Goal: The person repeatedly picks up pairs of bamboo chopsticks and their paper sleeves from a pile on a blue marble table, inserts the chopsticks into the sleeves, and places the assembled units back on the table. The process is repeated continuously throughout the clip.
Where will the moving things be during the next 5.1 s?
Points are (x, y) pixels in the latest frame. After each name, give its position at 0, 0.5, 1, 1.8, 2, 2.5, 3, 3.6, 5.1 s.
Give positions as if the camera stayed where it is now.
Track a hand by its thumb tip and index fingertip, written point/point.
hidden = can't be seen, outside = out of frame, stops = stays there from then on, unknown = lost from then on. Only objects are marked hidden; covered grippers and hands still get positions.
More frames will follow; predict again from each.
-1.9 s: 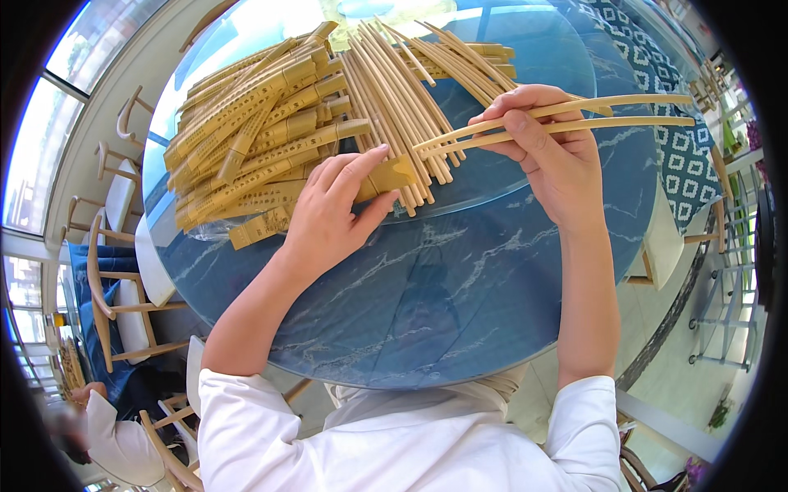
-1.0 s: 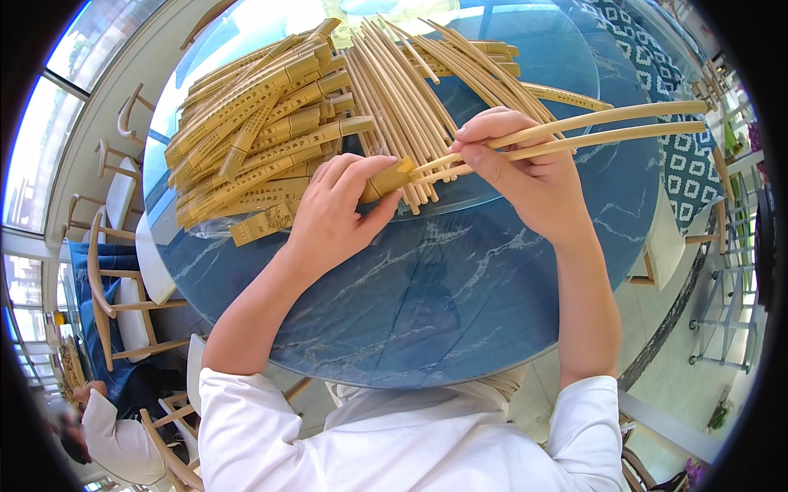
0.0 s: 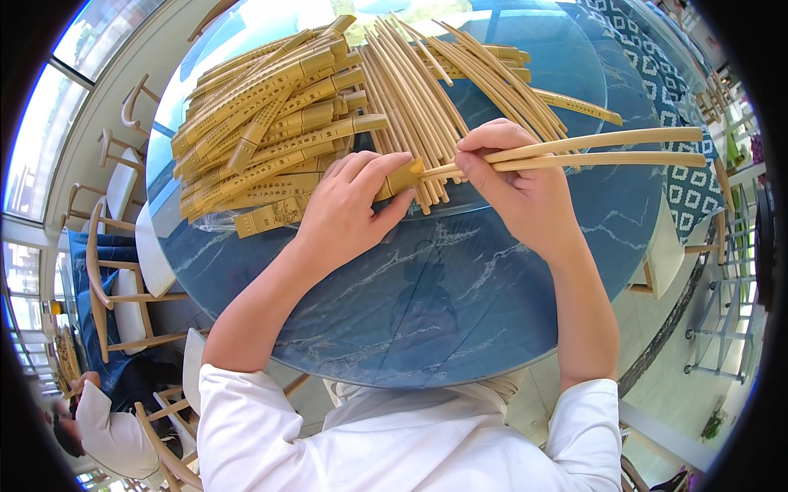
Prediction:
pair of bamboo chopsticks: (564, 153) (566, 152) (553, 131) (551, 126) (544, 123) (554, 125) (552, 129) (430, 90) (385, 134)
tan paper chopstick sleeve: (330, 200) (332, 201) (331, 203) (333, 202) (334, 202) (335, 205) (337, 203) (341, 212) (346, 233)
left hand: (406, 194)/(409, 155) (406, 196)/(409, 155) (406, 193)/(409, 154) (402, 194)/(412, 164) (402, 197)/(414, 174) (398, 196)/(414, 164) (399, 195)/(411, 157) (401, 205)/(403, 189) (418, 243)/(417, 208)
right hand: (462, 160)/(464, 151) (468, 155)/(463, 143) (470, 144)/(467, 131) (470, 142)/(464, 123) (473, 138)/(466, 123) (475, 137)/(464, 124) (475, 142)/(463, 123) (439, 185)/(437, 192) (436, 226)/(434, 223)

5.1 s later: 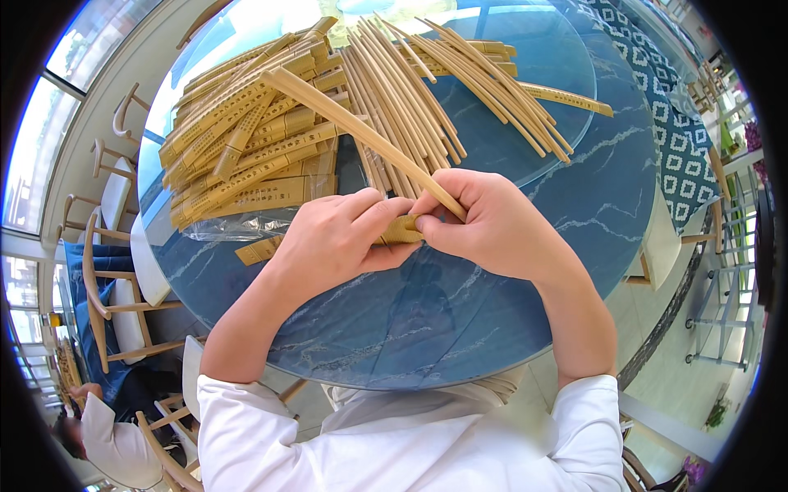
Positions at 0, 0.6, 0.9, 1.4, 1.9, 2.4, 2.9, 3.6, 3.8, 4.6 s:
pair of bamboo chopsticks: (367, 135) (370, 164) (368, 163) (369, 163) (361, 162) (353, 168) (365, 156) (597, 128) (579, 166) (582, 196)
tan paper chopstick sleeve: (332, 236) (335, 234) (331, 237) (330, 237) (330, 240) (332, 246) (330, 244) (332, 249) (333, 249) (342, 261)
left hand: (406, 244)/(403, 209) (408, 248)/(391, 220) (408, 249)/(395, 219) (403, 245)/(389, 220) (402, 250)/(372, 234) (404, 259)/(371, 243) (403, 253)/(381, 236) (405, 252)/(384, 238) (408, 253)/(385, 239) (406, 274)/(407, 242)
right hand: (423, 226)/(420, 223) (425, 232)/(420, 235) (425, 234)/(421, 241) (417, 236)/(418, 242) (417, 235)/(416, 240) (420, 237)/(418, 236) (415, 240)/(421, 235) (564, 104)/(529, 156) (602, 119)/(535, 171) (576, 191)/(503, 213)

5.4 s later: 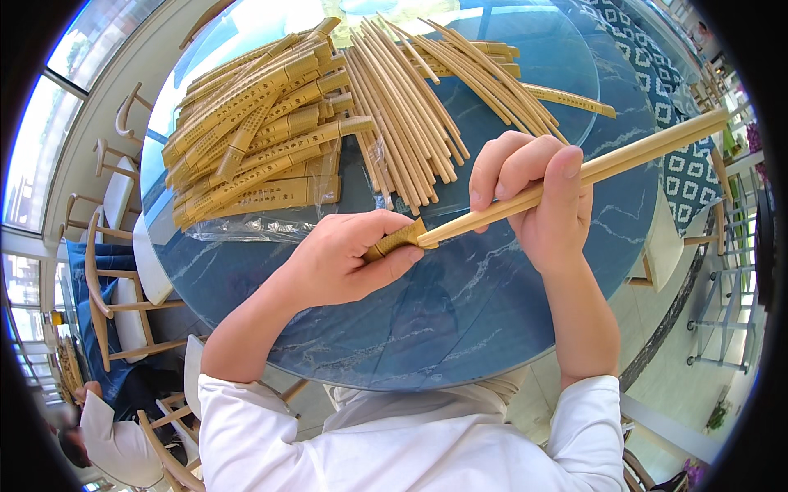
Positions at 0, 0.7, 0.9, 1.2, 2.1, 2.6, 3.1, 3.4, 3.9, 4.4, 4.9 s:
pair of bamboo chopsticks: (573, 180) (584, 195) (583, 189) (586, 226) (540, 158) (538, 149) (543, 151) (554, 161) (548, 158) (521, 147) (515, 144)
tan paper chopstick sleeve: (345, 263) (350, 267) (352, 267) (350, 270) (350, 270) (352, 277) (358, 289) (361, 286) (350, 280) (360, 289) (355, 289)
left hand: (413, 260)/(410, 236) (399, 248)/(428, 224) (399, 247)/(430, 217) (405, 242)/(430, 190) (399, 258)/(411, 179) (402, 259)/(414, 181) (392, 239)/(411, 177) (390, 236)/(405, 171) (399, 255)/(410, 174) (399, 249)/(413, 177) (399, 238)/(408, 173)
right hand: (571, 155)/(501, 195) (568, 174)/(506, 206) (561, 169)/(508, 203) (543, 214)/(506, 219) (544, 104)/(497, 171) (514, 107)/(483, 173) (517, 112)/(482, 177) (538, 113)/(496, 175) (507, 117)/(479, 182) (473, 123)/(465, 183) (470, 120)/(458, 179)

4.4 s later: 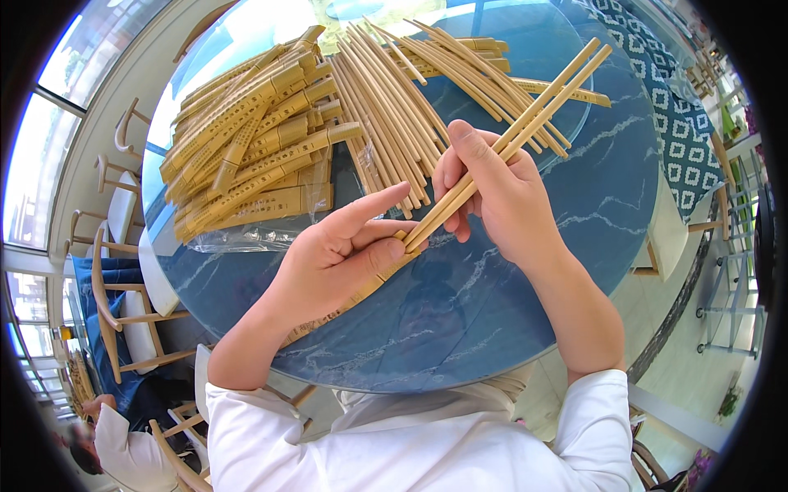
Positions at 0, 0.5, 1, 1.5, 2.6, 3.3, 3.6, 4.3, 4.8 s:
pair of bamboo chopsticks: (508, 144) (502, 142) (493, 142) (491, 149) (422, 157) (378, 220) (373, 213) hidden hidden
tan paper chopstick sleeve: (356, 295) (351, 295) (352, 305) (335, 288) (301, 243) (306, 261) (305, 253) (299, 263) (318, 259)
left hand: (393, 253)/(403, 181) (392, 242)/(398, 177) (392, 248)/(391, 183) (378, 232)/(380, 189) (345, 194)/(340, 153) (364, 216)/(360, 171) (351, 211)/(344, 168) (364, 214)/(365, 176) (363, 246)/(357, 203)
right hand: (458, 123)/(454, 184) (455, 120)/(446, 181) (447, 120)/(440, 191) (446, 128)/(444, 192) (537, 74)/(513, 86) (392, 213)/(391, 213) (391, 219)/(383, 170) (363, 254)/(371, 238) (407, 178)/(408, 182)

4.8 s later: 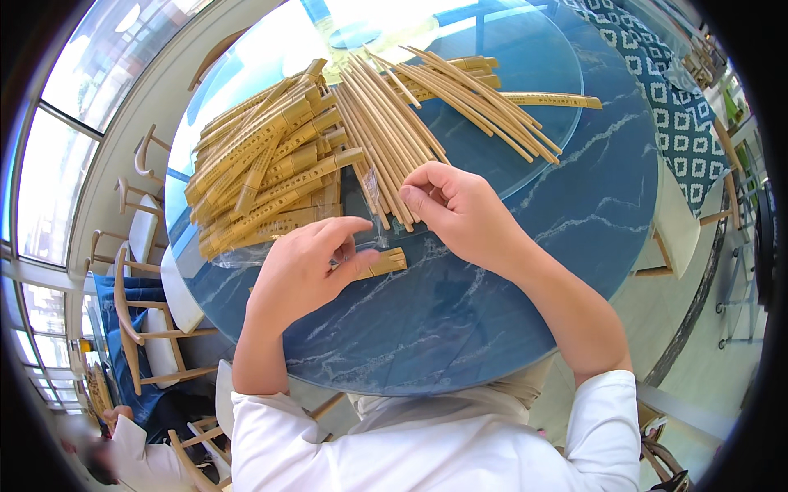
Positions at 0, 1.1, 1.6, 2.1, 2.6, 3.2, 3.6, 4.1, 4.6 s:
tan paper chopstick sleeve: (330, 272) (230, 136) (246, 150) (227, 160) (230, 145) (230, 145) (230, 145) hidden hidden
tan paper chopstick sleeve: hidden hidden hidden hidden (280, 233) (280, 233) (282, 233) (423, 109) (462, 83)
left hand: (370, 260)/(363, 221) (254, 141)/(252, 111) (274, 159)/(262, 128) (244, 144)/(241, 129) (266, 132)/(267, 112) (283, 174)/(281, 153) (312, 183)/(302, 152) (317, 183)/(315, 163) (460, 103)/(451, 80)
right hand: (405, 196)/(406, 200) (431, 160)/(439, 161) (435, 165)/(441, 164) (435, 161)/(438, 154) (353, 227)/(353, 211) (347, 220)/(349, 209) (352, 193)/(351, 188) (525, 86)/(529, 77) (504, 89)/(507, 75)

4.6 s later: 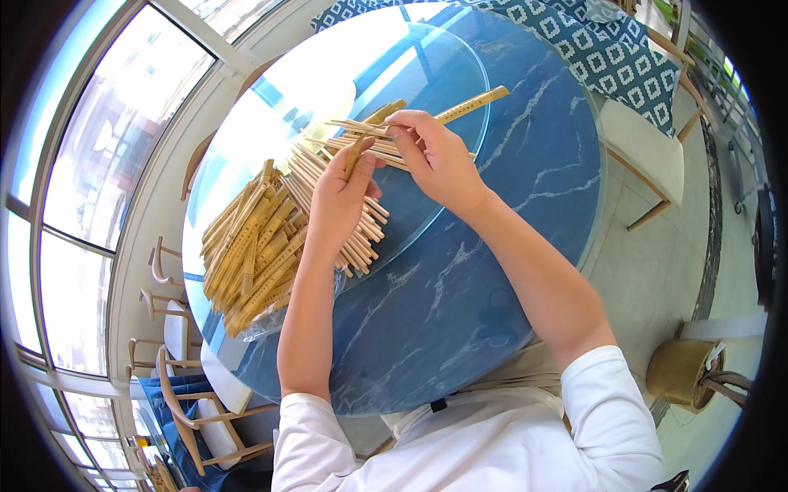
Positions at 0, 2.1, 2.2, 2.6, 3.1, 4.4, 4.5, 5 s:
tan paper chopstick sleeve: (359, 145) (300, 267) (297, 268) (302, 269) (307, 278) (323, 277) (324, 277) (339, 282)
single bamboo chopstick: hidden (406, 100) (411, 96) (403, 123) (411, 132) (396, 165) (397, 166) (398, 173)
single bamboo chopstick: hidden (382, 121) (376, 128) (371, 145) (414, 196) stops
left hand: (368, 160)/(361, 141) (323, 248)/(314, 227) (320, 247)/(310, 227) (333, 248)/(314, 228) (346, 260)/(322, 232) (337, 258)/(351, 251) stops
right hand: (392, 134)/(391, 121) (413, 112)/(402, 101) (422, 101)/(410, 90) (410, 114)/(401, 104) (422, 118)/(418, 117) (426, 97)/(417, 129) stops

